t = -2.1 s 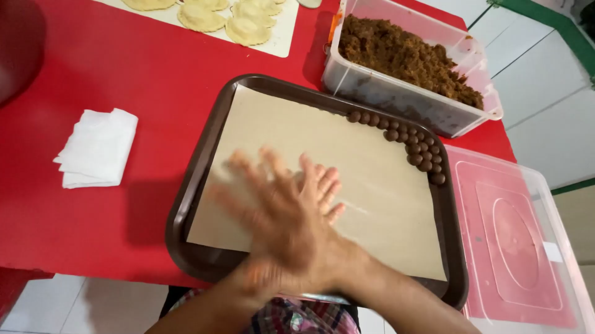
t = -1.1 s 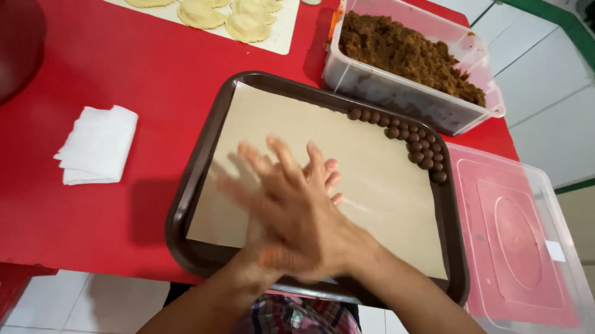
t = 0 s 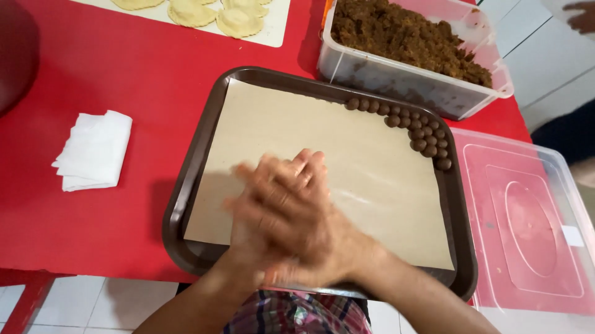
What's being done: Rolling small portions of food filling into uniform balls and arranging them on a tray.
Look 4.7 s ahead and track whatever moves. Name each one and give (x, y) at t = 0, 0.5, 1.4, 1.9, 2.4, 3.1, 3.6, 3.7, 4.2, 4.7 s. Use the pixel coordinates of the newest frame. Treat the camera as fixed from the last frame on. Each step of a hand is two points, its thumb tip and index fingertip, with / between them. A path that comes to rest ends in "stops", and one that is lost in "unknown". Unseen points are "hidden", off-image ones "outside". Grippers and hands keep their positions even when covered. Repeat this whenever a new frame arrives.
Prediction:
left hand: (283, 164)/(309, 136) (286, 193)/(297, 147) (398, 100)/(386, 119) (398, 104)/(390, 118) (313, 113)/(321, 116) (245, 105)/(259, 108) (242, 105)/(256, 107) (243, 104)/(257, 108) (248, 108)/(261, 111) (250, 107)/(260, 110)
right hand: (266, 214)/(252, 144) (267, 239)/(252, 151) (413, 236)/(425, 207) (416, 236)/(426, 207) (454, 240)/(456, 211) (390, 151)/(397, 131) (419, 132)/(423, 109) (436, 90)/(430, 77) (403, 59)/(411, 56) (398, 62)/(410, 60)

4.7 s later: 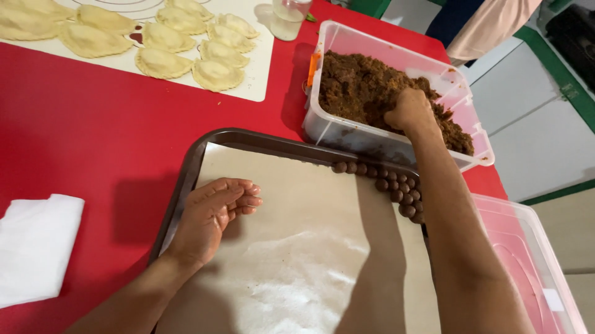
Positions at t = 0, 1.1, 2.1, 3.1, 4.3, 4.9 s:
small brown filling ball: hidden hidden (325, 185) (246, 242) (242, 247) (257, 238)
left hand: (240, 187)/(251, 187) (240, 186)/(250, 187) (238, 197)/(286, 199) (248, 219)/(259, 217) (206, 212)/(255, 214) (209, 208)/(263, 202)
right hand: (386, 119)/(398, 118) (392, 121)/(398, 120) (344, 179)/(326, 167) (434, 114)/(429, 109) (422, 116)/(420, 113) (270, 235)/(260, 212)

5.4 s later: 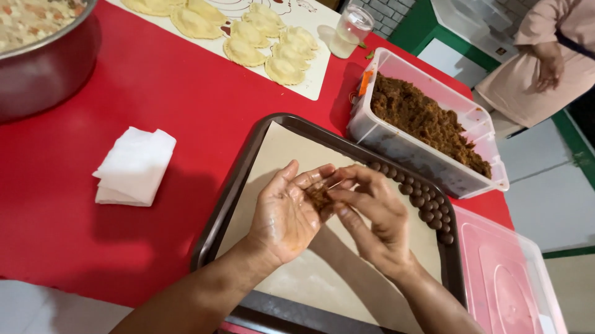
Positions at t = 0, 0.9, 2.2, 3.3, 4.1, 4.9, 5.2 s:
small brown filling ball: (317, 197) hidden hidden hidden (314, 212) (315, 220) (316, 223)
left hand: (292, 162)/(331, 168) (343, 243)/(384, 228) (339, 229)/(357, 242) (356, 235)/(377, 244) (287, 198)/(314, 197) (298, 211)/(316, 207) (297, 214)/(318, 212)
right hand: (341, 205)/(331, 193) outside/(271, 267) (317, 284)/(309, 238) (341, 243)/(335, 184) (443, 144)/(439, 145) (440, 148)/(430, 142) (450, 146)/(447, 148)

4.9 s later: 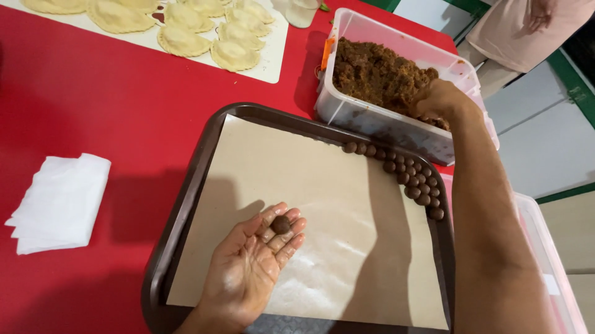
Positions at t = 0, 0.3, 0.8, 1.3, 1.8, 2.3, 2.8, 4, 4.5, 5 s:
small brown filling ball: (281, 225) (283, 227) (286, 227) (297, 248) (319, 274) (306, 278) hidden hidden hidden hidden
left hand: (259, 219)/(281, 209) (260, 221)/(285, 213) (260, 219)/(288, 213) (275, 235)/(292, 228) (311, 264)/(324, 248) (294, 250)/(319, 264) (293, 242)/(307, 231) outside/(206, 264) (282, 233)/(297, 242) (282, 235)/(296, 242)
right hand: (421, 113)/(409, 106) (431, 108)/(427, 111) (411, 99)/(400, 101) (311, 243)/(299, 239) (342, 279)/(329, 266) (371, 256)/(361, 229) (292, 271)/(271, 213) (286, 268)/(270, 203) (286, 258)/(272, 192) (315, 303)/(264, 232)

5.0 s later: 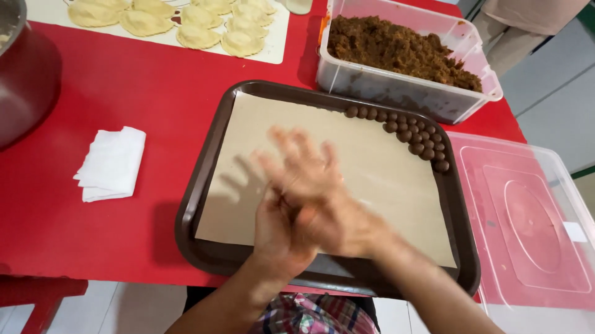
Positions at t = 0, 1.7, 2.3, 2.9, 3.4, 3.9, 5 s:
left hand: (285, 178)/(296, 179) (288, 168)/(325, 157) (288, 164)/(303, 180) (277, 151)/(311, 122) (293, 160)/(327, 156) (272, 249)/(233, 175) (287, 185)/(312, 164)
right hand: (313, 224)/(262, 158) (309, 177)/(277, 123) (301, 176)/(279, 118) (278, 235)/(248, 173) (317, 182)/(279, 119) (307, 183)/(291, 131) (287, 240)/(266, 172)

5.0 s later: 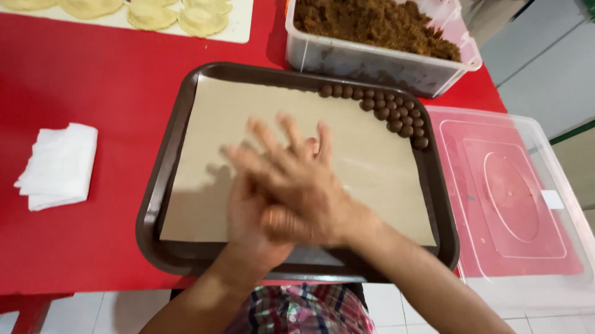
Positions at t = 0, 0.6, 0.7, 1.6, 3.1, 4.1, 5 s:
small brown filling ball: hidden hidden hidden (287, 216) (407, 140) stops
left hand: (256, 176)/(285, 150) (248, 153)/(303, 131) (259, 143)/(304, 118) (298, 207)/(304, 187) (397, 116)/(398, 130) (252, 116)/(261, 119) (254, 124)/(265, 128)
right hand: (256, 237)/(229, 164) (265, 247)/(225, 178) (269, 209)/(236, 140) (318, 230)/(302, 150) (463, 202)/(449, 182) (426, 187)/(428, 160) (362, 45)/(382, 34)

